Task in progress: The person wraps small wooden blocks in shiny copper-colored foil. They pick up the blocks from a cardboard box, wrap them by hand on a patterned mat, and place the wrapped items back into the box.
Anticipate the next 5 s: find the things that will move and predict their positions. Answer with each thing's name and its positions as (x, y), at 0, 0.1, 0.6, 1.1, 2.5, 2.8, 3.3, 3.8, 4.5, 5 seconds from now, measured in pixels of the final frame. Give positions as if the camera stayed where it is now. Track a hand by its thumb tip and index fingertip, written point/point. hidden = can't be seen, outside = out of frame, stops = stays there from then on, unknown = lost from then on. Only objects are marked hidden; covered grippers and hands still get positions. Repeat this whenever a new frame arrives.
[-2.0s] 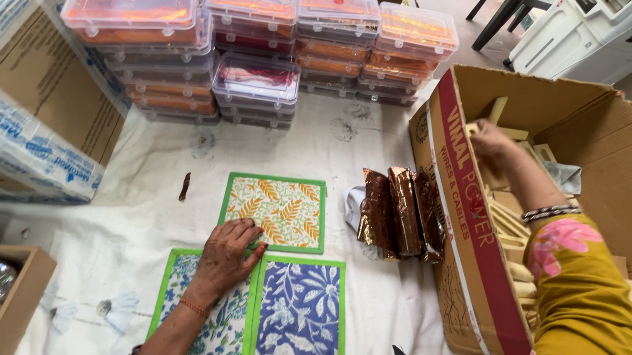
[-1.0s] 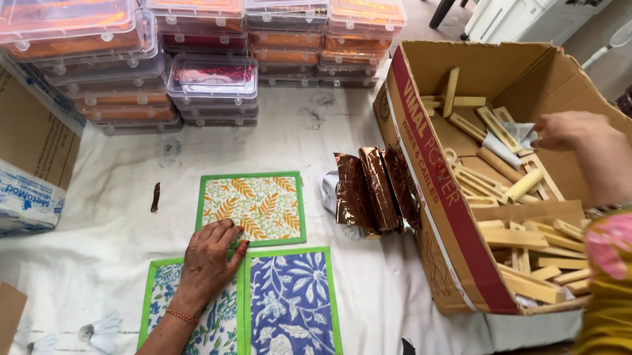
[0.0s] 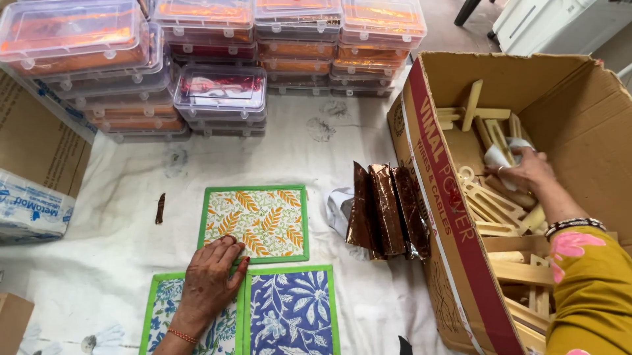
bunch of wooden blocks with white cloth: (502, 153) (497, 151) (489, 141) (534, 234) (532, 271) (532, 271) (532, 271) (532, 271) hidden hidden
bunch of wooden blocks: hidden hidden hidden hidden (500, 189) (498, 183) (501, 179) (521, 158) hidden hidden
left hand: (246, 260)/(241, 245) (246, 259)/(241, 244) (247, 258)/(243, 243) (243, 256)/(239, 241) (249, 253)/(245, 240) (248, 253)/(244, 239) (249, 254)/(245, 239) (249, 253)/(245, 238) (247, 252)/(243, 237) (256, 248)/(251, 236)
right hand: (491, 165)/(520, 148) (489, 169)/(516, 148) (500, 163)/(514, 146) (564, 253)/(546, 220) (496, 213)/(518, 170) (498, 209)/(512, 171) (504, 207)/(509, 175) (528, 187)/(533, 152) (525, 180)/(528, 164) (448, 126)/(442, 112)

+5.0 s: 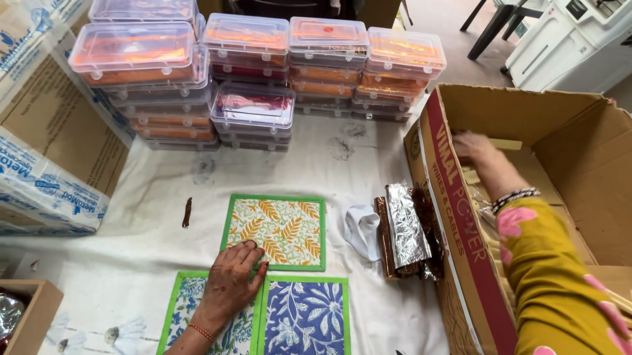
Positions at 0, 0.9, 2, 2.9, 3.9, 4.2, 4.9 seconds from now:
bunch of wooden blocks: hidden hidden hidden (537, 241) (546, 279) hidden hidden
left hand: (266, 264)/(262, 252) (267, 257)/(263, 243) (269, 253)/(264, 240) (266, 251)/(260, 242) (269, 264)/(266, 257) (270, 263)/(268, 256) (271, 258)/(268, 249)
right hand: (457, 153)/(451, 139) (451, 159)/(448, 159) (446, 147)/(451, 149) (516, 244)/(516, 223) (541, 297)/(548, 240) (602, 324)/(575, 283) (565, 300)/(545, 258)

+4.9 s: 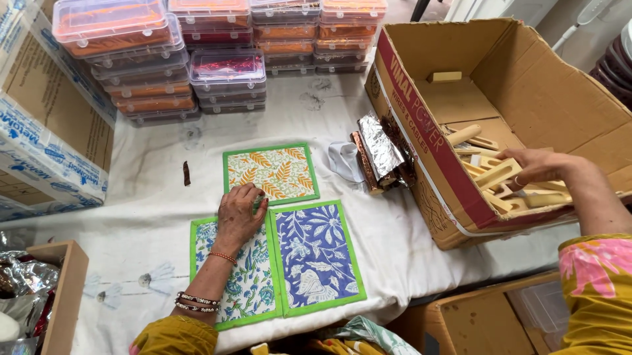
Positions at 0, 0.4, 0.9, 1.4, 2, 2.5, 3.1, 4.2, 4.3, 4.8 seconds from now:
grooved wooden block: hidden hidden (568, 121) (335, 200) (308, 209) (308, 209) (301, 217) (303, 225) stops
grooved wooden block: hidden hidden (530, 123) (302, 218) (284, 252) stops
grooved wooden block: hidden hidden hidden hidden hidden (517, 186) (517, 162) hidden hidden hidden
left hand: (265, 201)/(261, 194) (267, 200)/(263, 194) (266, 203)/(262, 197) (266, 198)/(260, 187) (265, 199)/(262, 184) (294, 225)/(284, 193) (283, 221)/(282, 212) (288, 228)/(285, 217) stops
right hand: (510, 190)/(492, 164) (516, 185)/(510, 168) (568, 145)/(587, 127) (345, 214)/(346, 195) (330, 197)/(325, 169) (492, 179)/(507, 162) (535, 162)/(551, 153) (500, 204)/(492, 183) (498, 204)/(496, 188) (521, 194)/(513, 180)

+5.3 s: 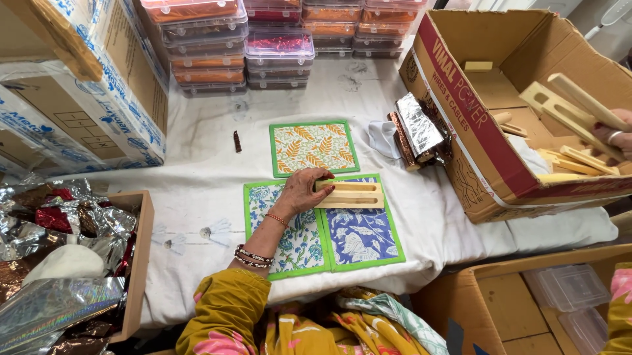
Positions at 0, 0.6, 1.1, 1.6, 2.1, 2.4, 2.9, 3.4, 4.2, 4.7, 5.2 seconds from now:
grooved wooden block: (565, 114) (353, 165) (337, 168) (339, 171) (330, 165) (323, 158) (313, 153) (312, 159) (329, 170) (305, 165) (290, 147)
grooved wooden block: (350, 187) (348, 191) (348, 191) (348, 191) (348, 191) (348, 191) (329, 188) (330, 187) (372, 158) (308, 164) (330, 184)
rounded wooden block: (588, 103) (365, 160) (386, 163) (544, 141) hidden hidden hidden hidden hidden hidden hidden
left hand: (334, 189)/(331, 180) (321, 166)/(315, 145) (305, 156)/(312, 156) (308, 158)/(315, 157) (300, 154)/(306, 154) (291, 152)/(297, 150) (282, 149)/(286, 147) (283, 149)/(288, 147) (300, 155)/(306, 153) (291, 151)/(298, 149) (269, 144)/(267, 144)
right hand: (612, 133)/(597, 124) (381, 178)/(373, 172) (413, 177)/(397, 158) (559, 155)/(559, 152) (513, 159)/(532, 148) (373, 214)/(376, 187) (328, 209)/(330, 184) (332, 199)/(339, 182) (368, 174)/(383, 157) (313, 176)/(305, 156) (324, 191)/(332, 168)

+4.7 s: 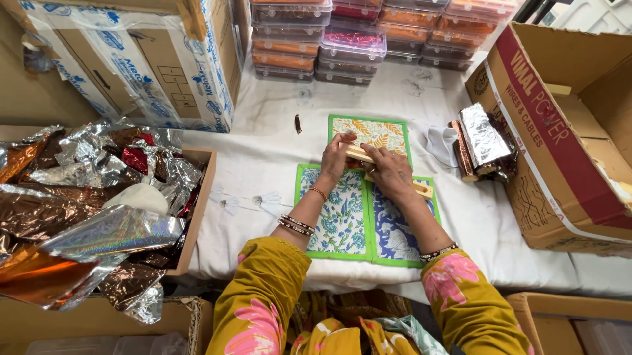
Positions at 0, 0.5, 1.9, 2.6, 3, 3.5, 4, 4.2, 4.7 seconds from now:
grooved wooden block: (359, 154) (348, 134) (365, 156) (368, 152) (369, 157) (370, 152) (369, 156) (366, 155) (359, 154)
grooved wooden block: (363, 153) (381, 176) (368, 151) (368, 147) (369, 153) (370, 149) (369, 152) (366, 151) (360, 150)
left hand: (349, 138)/(356, 137) (329, 128)/(327, 127) (351, 136)/(356, 134) (358, 151)/(364, 141) (362, 163)/(366, 145) (359, 160)/(366, 141) (363, 160)/(365, 143) (373, 161)/(375, 147) (318, 166)/(318, 143)
right hand: (366, 166)/(362, 144) (375, 181)/(385, 161) (381, 156)/(382, 150) (380, 161)/(381, 143) (374, 165)/(374, 147) stops

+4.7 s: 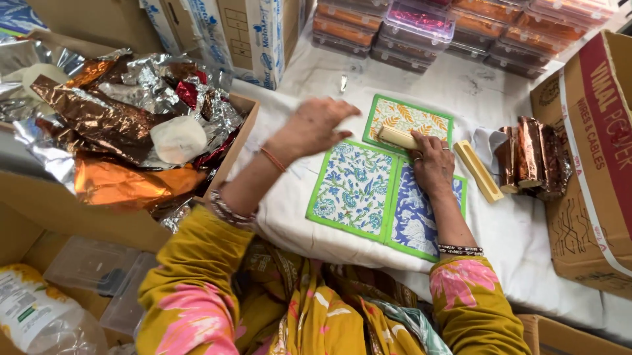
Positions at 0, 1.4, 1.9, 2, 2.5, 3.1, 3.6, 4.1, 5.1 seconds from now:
grooved wooden block: (397, 140) (399, 141) (399, 141) (399, 141) (398, 141) (397, 138) hidden hidden (421, 123)
grooved wooden block: (399, 136) (401, 137) (400, 137) (401, 137) (400, 137) (399, 134) hidden hidden (427, 122)
copper foil sheet: hidden (94, 114) (111, 115) (113, 114) (116, 94) (24, 11) (406, 142) (384, 121) (363, 121)
left hand: (352, 138)/(358, 115) (106, 116)/(69, 98) (100, 111)/(82, 106) (95, 111)/(87, 108) (88, 89)/(85, 82) outside/(38, 1) (388, 148)/(397, 140) (357, 113)/(359, 107) (357, 126)/(358, 120)
right hand: (413, 153)/(414, 133) (414, 154)/(415, 133) (413, 154)/(415, 134) (413, 153)/(415, 134) (412, 154)/(414, 134) (412, 151)/(413, 132) (420, 156)/(414, 138) (417, 158)/(416, 135) (426, 139)/(437, 125)

